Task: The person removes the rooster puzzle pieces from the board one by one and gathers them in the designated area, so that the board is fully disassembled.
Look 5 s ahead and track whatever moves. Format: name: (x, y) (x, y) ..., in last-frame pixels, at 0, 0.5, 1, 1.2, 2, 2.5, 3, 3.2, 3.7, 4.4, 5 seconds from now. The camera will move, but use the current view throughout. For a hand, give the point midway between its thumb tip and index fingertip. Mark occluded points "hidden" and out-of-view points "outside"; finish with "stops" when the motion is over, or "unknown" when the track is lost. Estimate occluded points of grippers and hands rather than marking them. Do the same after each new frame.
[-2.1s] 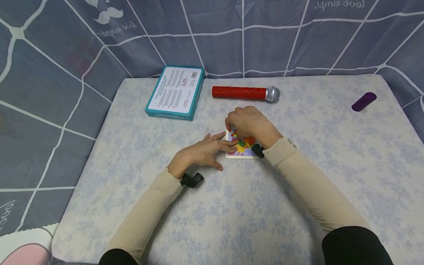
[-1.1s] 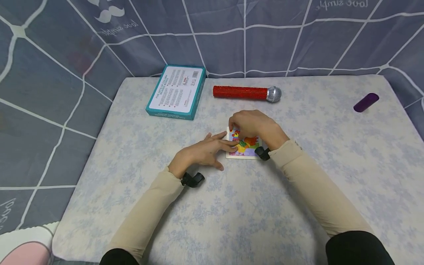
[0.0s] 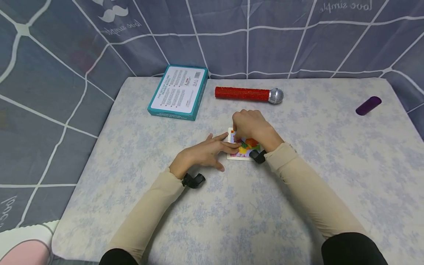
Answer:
puzzle piece with sun and rooster head: (234, 135) (234, 135) (235, 135) (235, 134) (236, 135) (236, 134) (236, 133) (237, 133) (266, 132) (276, 133) (277, 134)
right hand: (233, 135) (232, 136) (234, 135) (234, 136) (235, 136) (236, 134) (234, 132) (234, 129) (263, 125) (273, 128) (269, 123)

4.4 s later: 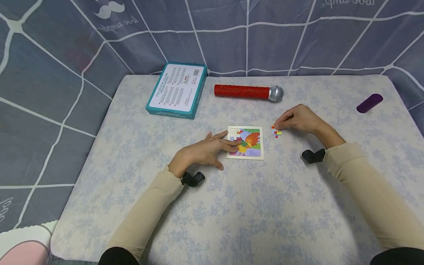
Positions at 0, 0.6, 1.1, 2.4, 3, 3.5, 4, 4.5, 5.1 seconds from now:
light blue sky puzzle piece: (244, 133) (244, 133) (244, 133) (244, 133) (244, 132) (266, 130) (291, 132) stops
right hand: (273, 126) (269, 121) (242, 129) (242, 129) (244, 126) (264, 124) (289, 126) stops

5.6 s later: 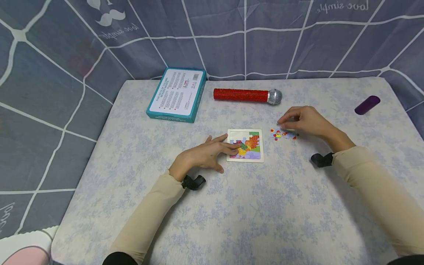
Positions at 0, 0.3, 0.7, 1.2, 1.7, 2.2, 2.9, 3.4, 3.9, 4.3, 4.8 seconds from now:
green and orange tail puzzle piece: (254, 137) (254, 137) (254, 137) (255, 137) (256, 135) (254, 137) (291, 136) (307, 135) stops
right hand: (278, 125) (262, 131) (251, 135) (252, 137) (252, 135) (250, 133) (285, 127) (301, 128) (301, 129) (300, 127) (255, 131)

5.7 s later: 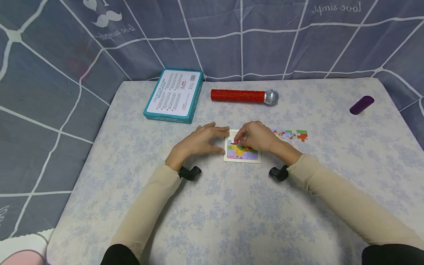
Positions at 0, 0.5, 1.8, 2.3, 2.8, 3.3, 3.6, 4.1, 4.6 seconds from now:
purple, green and yellow puzzle piece: (233, 145) (233, 145) (233, 145) (261, 147) (273, 148) stops
right hand: (235, 142) (234, 143) (234, 141) (263, 143) (275, 145) (274, 146) (275, 146) (276, 141) (251, 139)

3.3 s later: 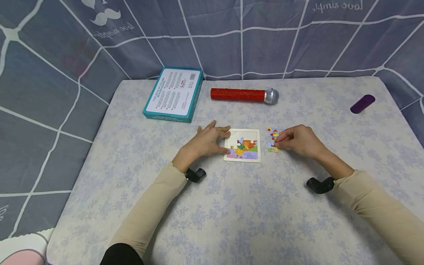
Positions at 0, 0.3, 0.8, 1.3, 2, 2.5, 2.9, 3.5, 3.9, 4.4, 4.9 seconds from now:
green and yellow rooster body puzzle piece: (242, 146) (242, 146) (242, 146) (242, 146) (242, 146) (242, 145) (242, 145) (255, 146) (282, 148) (290, 149) (289, 149)
right hand: (274, 145) (275, 145) (276, 140) (251, 139) (244, 143) (244, 143) (245, 142) (259, 140) (286, 142) (292, 144) (289, 141)

